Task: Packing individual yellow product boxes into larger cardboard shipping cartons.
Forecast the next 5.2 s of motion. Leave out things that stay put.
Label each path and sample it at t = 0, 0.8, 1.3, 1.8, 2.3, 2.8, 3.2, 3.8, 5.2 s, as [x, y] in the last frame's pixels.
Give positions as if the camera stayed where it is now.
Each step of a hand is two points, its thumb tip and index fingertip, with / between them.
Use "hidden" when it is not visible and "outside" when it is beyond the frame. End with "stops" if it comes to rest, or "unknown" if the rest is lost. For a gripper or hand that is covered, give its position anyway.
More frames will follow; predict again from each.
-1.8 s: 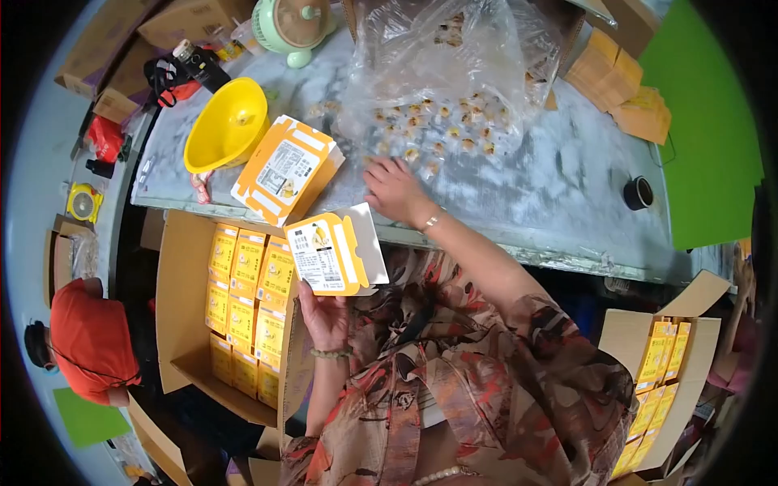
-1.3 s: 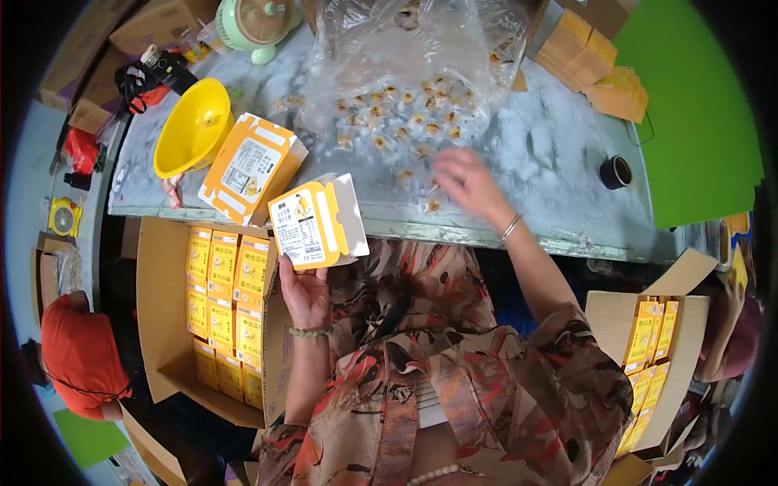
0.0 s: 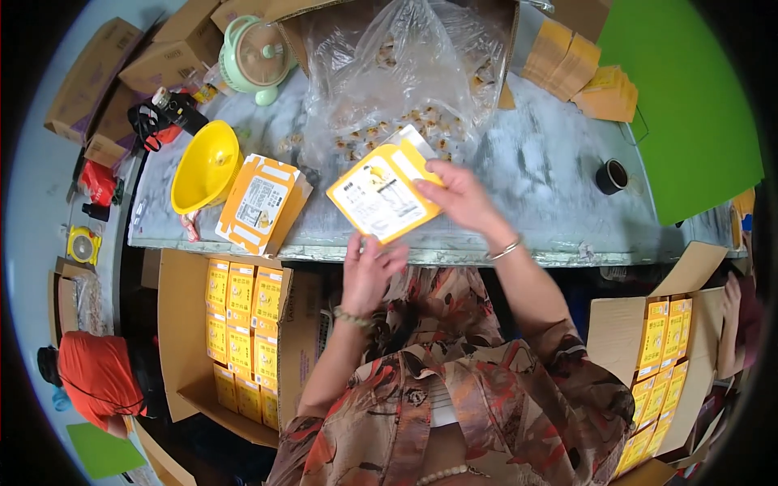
yellow product box: [384, 192] [401, 313] [411, 325] [404, 318] [408, 319] [363, 310] [211, 348] [238, 371] [220, 390]
yellow product box: [259, 204] [259, 204] [259, 204] [259, 204] [259, 204] [259, 204] [259, 204] [259, 204] [299, 258]
left hand: [373, 238]/[378, 229] [361, 305]/[366, 298] [382, 331]/[382, 315] [379, 339]/[369, 309] [384, 345]/[375, 312] [318, 290]/[350, 271] [208, 371]/[208, 368] [237, 383]/[242, 384] [269, 244]/[260, 227]
right hand: [415, 186]/[410, 180] [416, 286]/[409, 275] [423, 326]/[416, 306] [420, 329]/[416, 300] [420, 334]/[411, 291] [399, 358]/[333, 322] [360, 250]/[345, 228] [406, 273]/[396, 261] [320, 219]/[314, 199]

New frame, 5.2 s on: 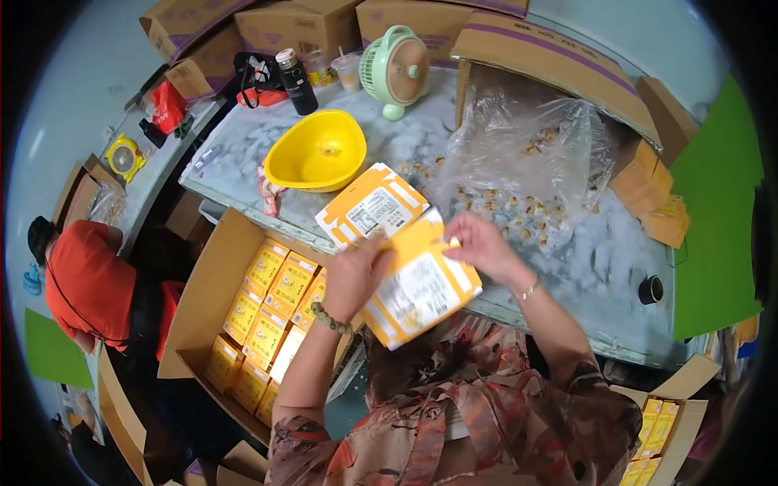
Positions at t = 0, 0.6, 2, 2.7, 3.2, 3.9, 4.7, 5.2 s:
yellow product box: [413, 283] [472, 344] [451, 353] [431, 276] [448, 263] [464, 260] [438, 268] [468, 250]
left hand: [386, 258]/[382, 239] [462, 345]/[455, 330] [431, 339]/[433, 329] [396, 277]/[402, 276] [418, 265]/[416, 262] [423, 280]/[437, 274] [403, 282]/[411, 275] [441, 254]/[441, 251]
right hand: [446, 255]/[448, 236] [495, 315]/[495, 303] [498, 286]/[500, 267] [517, 263]/[517, 248] [528, 268]/[531, 243] [507, 242]/[504, 227] [526, 274]/[535, 243] [510, 284]/[515, 248]

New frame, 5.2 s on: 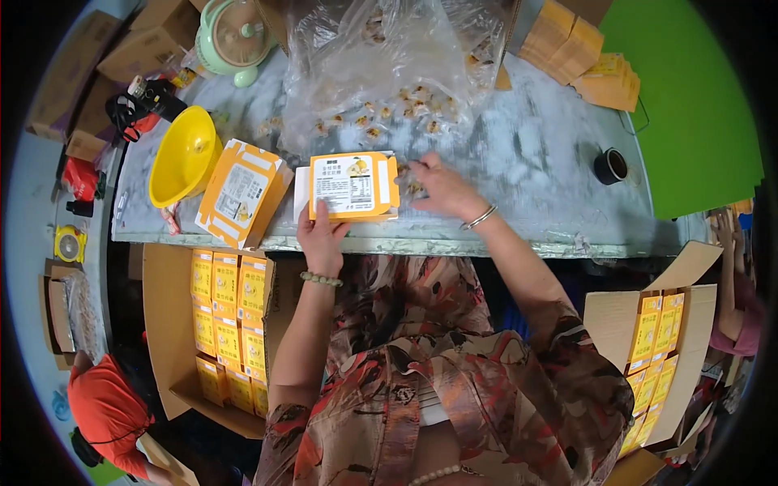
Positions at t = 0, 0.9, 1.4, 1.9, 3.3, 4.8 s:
yellow product box: [350, 186] [358, 174] [367, 263] [376, 306] [339, 301] [246, 385]
left hand: [318, 203]/[322, 198] [333, 207]/[337, 198] [368, 272]/[312, 207] [352, 292]/[335, 260] [318, 287]/[348, 276] [255, 396]/[258, 395]
right hand: [418, 204]/[410, 162] [389, 151]/[397, 115] [411, 231]/[396, 154] [422, 272]/[410, 246] [361, 315]/[356, 278] [371, 229]/[365, 219]

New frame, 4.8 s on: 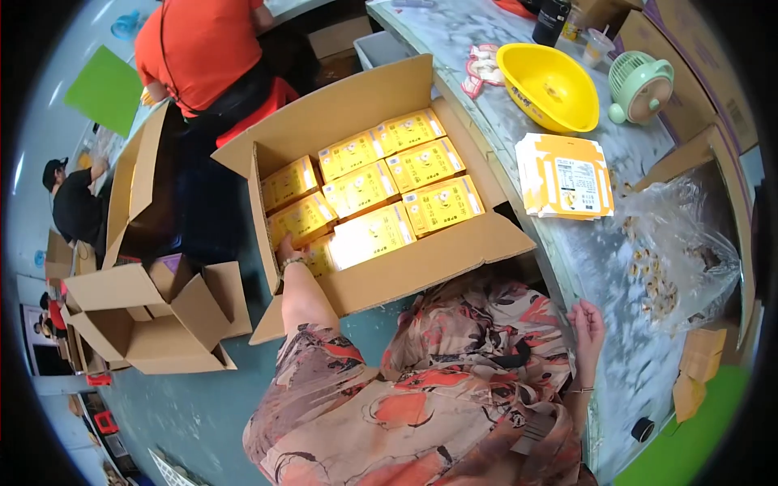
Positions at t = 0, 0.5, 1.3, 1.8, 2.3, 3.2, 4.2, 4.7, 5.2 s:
yellow product box: [301, 221] [315, 210] [304, 227] stops
yellow product box: [569, 179] [569, 179] [588, 187] [534, 349] [583, 341] [547, 365] [570, 258] [582, 259] [591, 243]
handful of wrapped candies: hidden hidden hidden hidden hidden hidden [616, 323] [612, 326] [615, 285]
left hand: [287, 231]/[286, 232] [312, 189]/[300, 185] [563, 206]/[564, 162] [547, 335]/[565, 319] [573, 321]/[586, 290] [549, 347]/[560, 336] [561, 239]/[560, 239] [573, 245]/[569, 244] [588, 248]/[586, 234]
right hand: [583, 311]/[583, 299] [617, 245]/[615, 241] [617, 191]/[627, 183] [545, 368]/[546, 361] [619, 354]/[642, 355] [576, 370]/[575, 363] [618, 351]/[636, 343] [601, 339]/[628, 320] [587, 309]/[616, 289]

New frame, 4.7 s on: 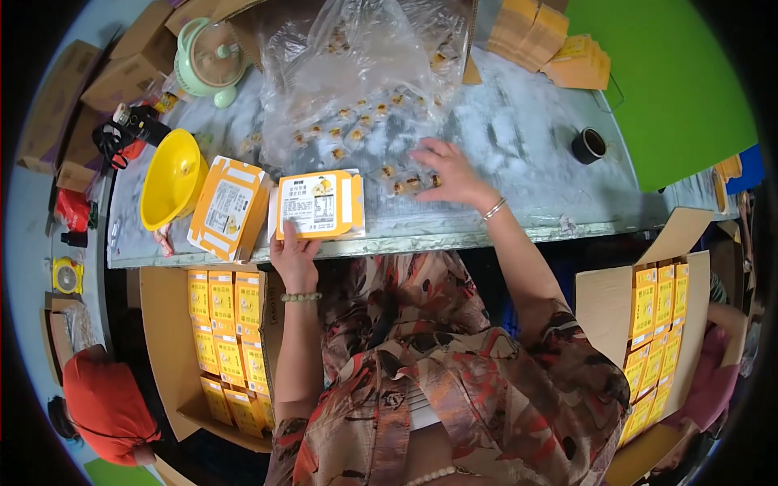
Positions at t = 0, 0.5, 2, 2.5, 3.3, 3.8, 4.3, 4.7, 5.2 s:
yellow product box: [317, 204] [315, 181] [345, 161] [364, 174] [313, 244] [306, 226] [307, 233] [308, 230] [334, 201]
handful of wrapped candies: [408, 181] [373, 157] hidden [409, 186] hidden hidden hidden hidden hidden
handful of wrapped candies: hidden hidden hidden hidden [359, 128] [400, 184] stops
left hand: [287, 223]/[290, 222] [307, 195]/[302, 185] [328, 179]/[324, 167] [335, 185]/[336, 183] [283, 273]/[292, 257] [278, 253]/[289, 244] [279, 260]/[289, 251] [279, 258]/[289, 248] [309, 222]/[305, 217]
right hand: [423, 198]/[415, 153] [390, 198]/[386, 151] [396, 173]/[396, 175] [402, 201]/[402, 185] [338, 169]/[337, 141] [442, 176]/[445, 139] [379, 134]/[372, 119] [403, 123]/[394, 115] [398, 198]/[391, 164]

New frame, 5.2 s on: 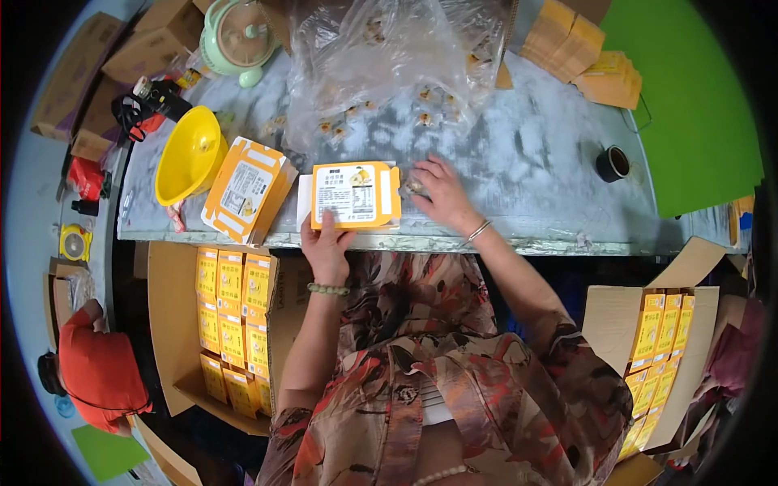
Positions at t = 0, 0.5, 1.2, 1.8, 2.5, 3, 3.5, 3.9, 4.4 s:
yellow product box: [351, 196] [355, 189] [359, 178] [378, 253] [395, 310] [395, 299] [288, 296] [239, 382] [276, 392]
left hand: [325, 214]/[321, 209] [327, 206]/[326, 201] [335, 205]/[337, 196] [358, 261]/[310, 219] [362, 296]/[366, 272] [341, 297]/[328, 267] [257, 305]/[266, 274] [240, 396]/[241, 394] [273, 409]/[278, 408]
right hand: [416, 198]/[412, 163] [430, 205]/[429, 165] [412, 168]/[401, 163] [434, 211]/[427, 180] [430, 277]/[419, 268] [421, 298]/[427, 227] [345, 312]/[304, 265] [368, 234]/[351, 215] [373, 232]/[362, 217]

